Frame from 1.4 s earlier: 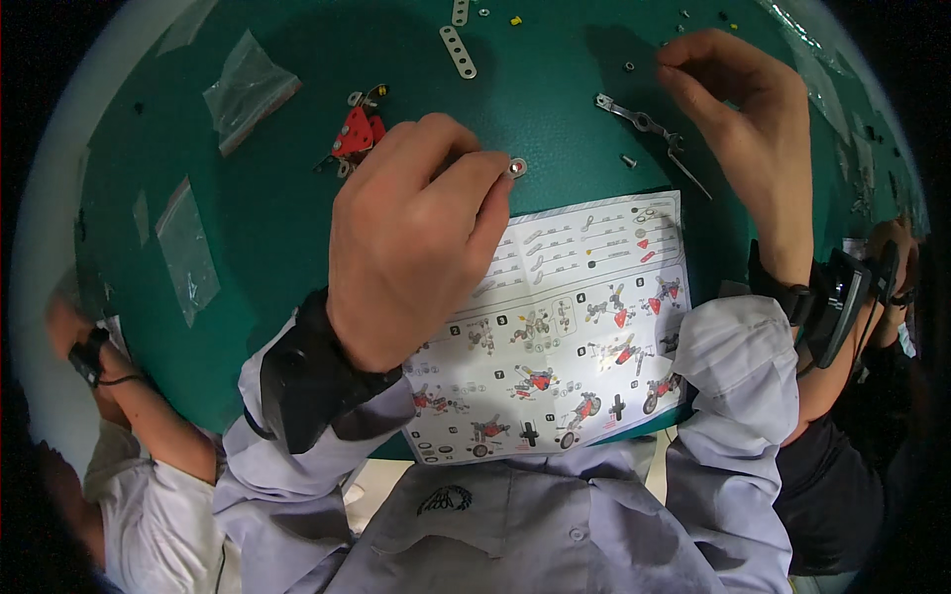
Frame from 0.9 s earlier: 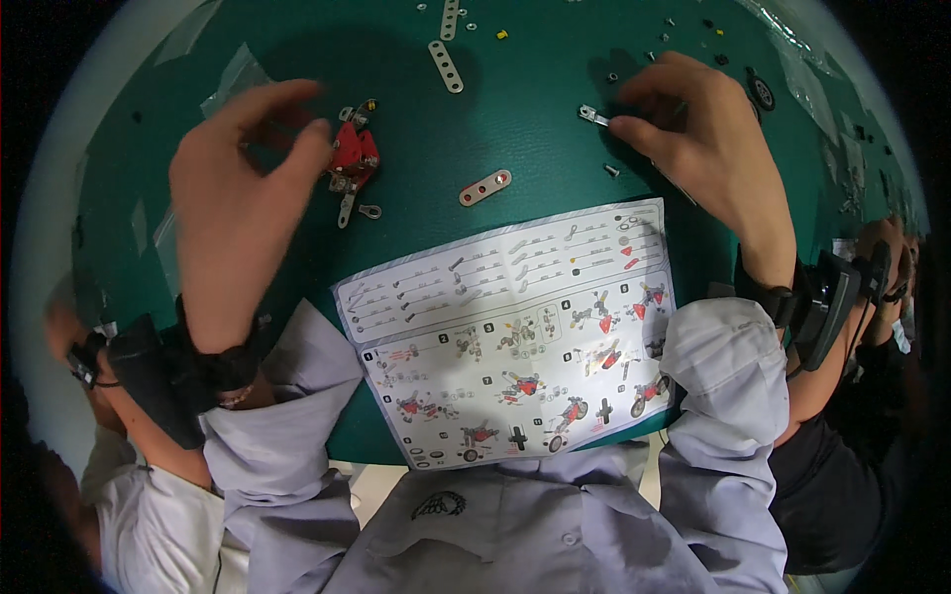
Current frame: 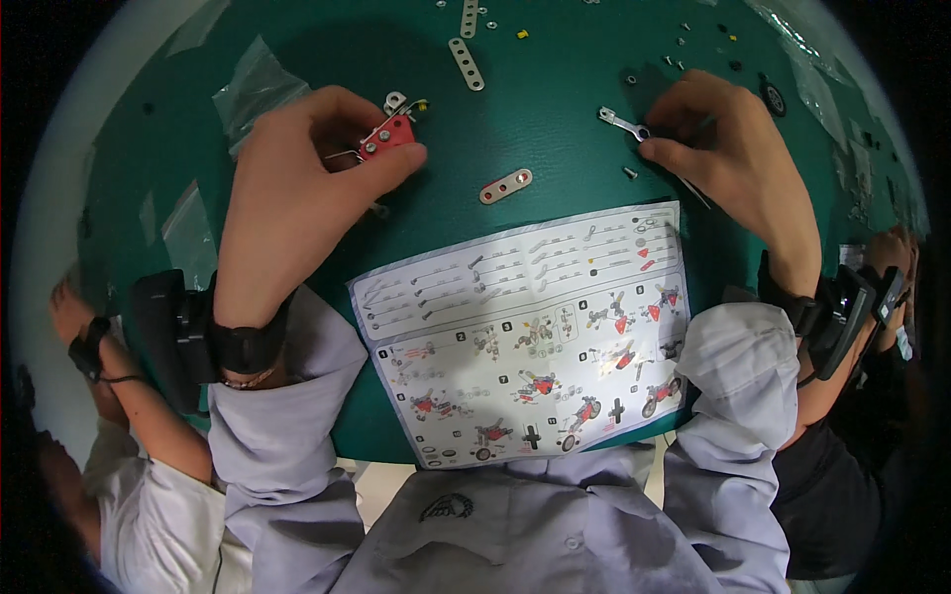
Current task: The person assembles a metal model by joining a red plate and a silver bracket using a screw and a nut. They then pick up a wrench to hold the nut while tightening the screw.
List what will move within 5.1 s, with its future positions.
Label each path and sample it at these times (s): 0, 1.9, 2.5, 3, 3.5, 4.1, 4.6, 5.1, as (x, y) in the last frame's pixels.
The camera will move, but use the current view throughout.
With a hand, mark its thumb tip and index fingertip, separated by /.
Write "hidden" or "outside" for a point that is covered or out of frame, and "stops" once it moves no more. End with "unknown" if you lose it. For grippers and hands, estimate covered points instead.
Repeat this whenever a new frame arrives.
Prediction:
red plate and silver bracket assembly: (385, 141) (444, 132) (440, 138) (419, 135) (427, 135) (425, 125) (452, 122) (461, 127)
small silver wrench: (626, 125) (528, 213) (529, 212) (519, 198) (506, 201) (518, 167) (520, 151) (520, 159)
left hand: (412, 158)/(382, 133) (489, 190)/(464, 106) (500, 218)/(435, 90) (486, 207)/(431, 94) (487, 205)/(420, 92) (393, 131)/(426, 87) (420, 132)/(445, 84) (436, 134)/(451, 83)
right hand: (659, 144)/(665, 119) (589, 224)/(575, 187) (561, 231)/(541, 187) (543, 199)/(534, 180) (524, 212)/(522, 204) (559, 161)/(546, 163) (566, 144)/(547, 148) (564, 148)/(545, 156)

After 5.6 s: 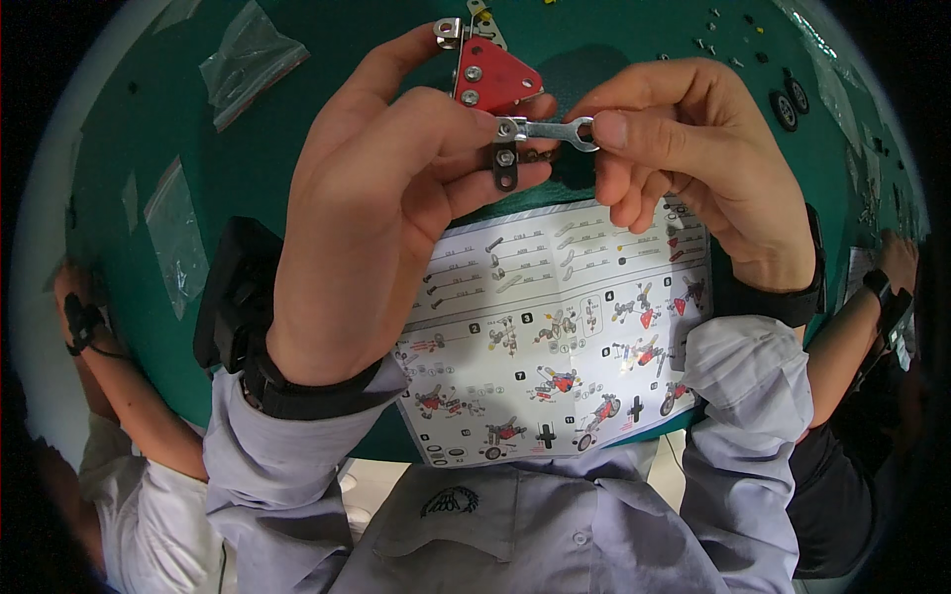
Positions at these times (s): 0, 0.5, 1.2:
red plate and silver bracket assembly: (492, 89) (485, 91) (489, 108)
left hand: (464, 101)/(461, 47) (504, 150)/(465, 43) (515, 164)/(528, 79)

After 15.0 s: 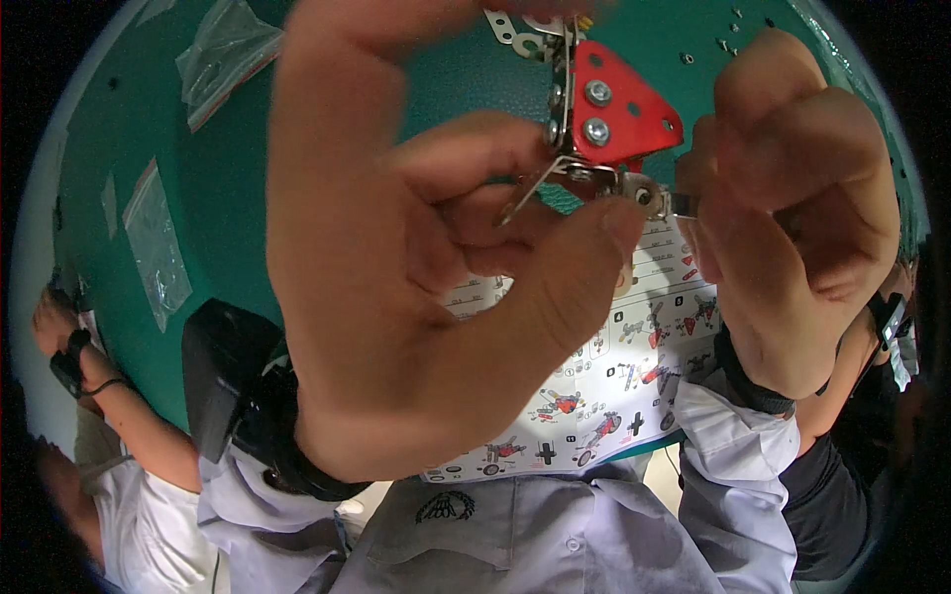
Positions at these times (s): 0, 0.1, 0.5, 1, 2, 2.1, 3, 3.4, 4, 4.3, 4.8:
red plate and silver bracket assembly: hidden hidden (606, 103) (607, 115) (570, 93) (569, 93) (536, 90) (519, 73) (521, 59) (530, 60) (521, 63)
small silver wrench: (676, 202) (671, 207) (674, 229) (674, 252) (637, 250) (638, 250) (599, 228) (574, 222) (576, 202) (572, 206) (563, 206)
right hand: (715, 211)/(748, 177) (710, 212)/(749, 184) (698, 224)/(757, 259) (690, 244)/(745, 281) (686, 286)/(696, 236) (689, 295)/(697, 232) (681, 238)/(684, 213) (648, 262)/(632, 184) (647, 268)/(629, 200) (641, 258)/(616, 193) (646, 255)/(605, 200)

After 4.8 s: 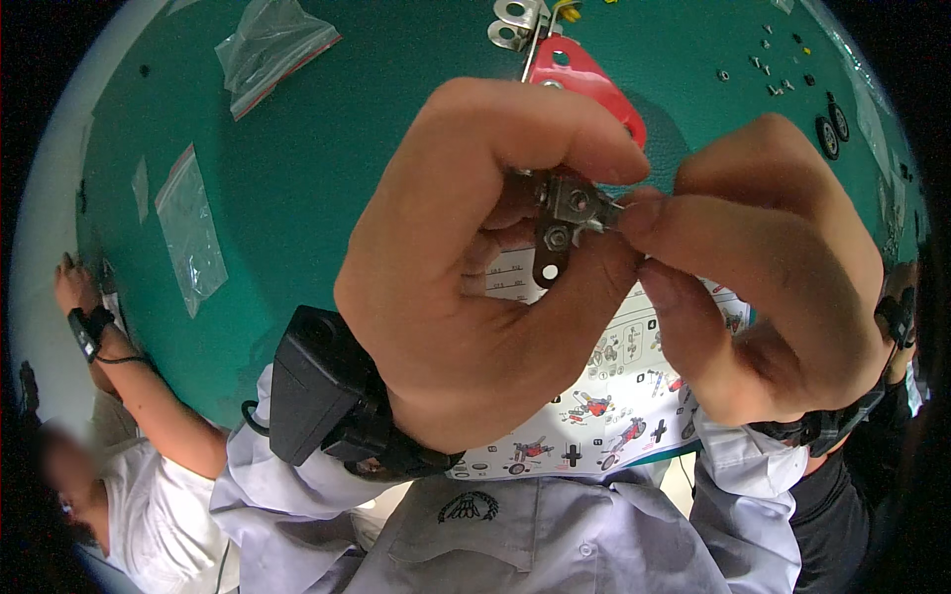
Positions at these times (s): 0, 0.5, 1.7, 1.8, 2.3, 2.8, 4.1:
red plate and silver bracket assembly: (576, 77) (585, 85) (611, 85) (620, 87) (635, 104) (617, 93) (640, 110)
small silver wrench: (609, 212) (606, 218) (656, 235) (662, 239) (672, 253) (652, 234) (664, 252)
left hand: (645, 276)/(607, 151) (650, 308)/(605, 171) (614, 227)/(648, 180) (619, 230)/(656, 181) (639, 264)/(660, 198) (661, 327)/(630, 172) (668, 319)/(643, 177)
right hand: (682, 263)/(649, 210) (668, 265)/(638, 215) (687, 260)/(673, 222) (689, 259)/(674, 215) (691, 275)/(692, 245) (678, 285)/(679, 231) (668, 291)/(681, 260)

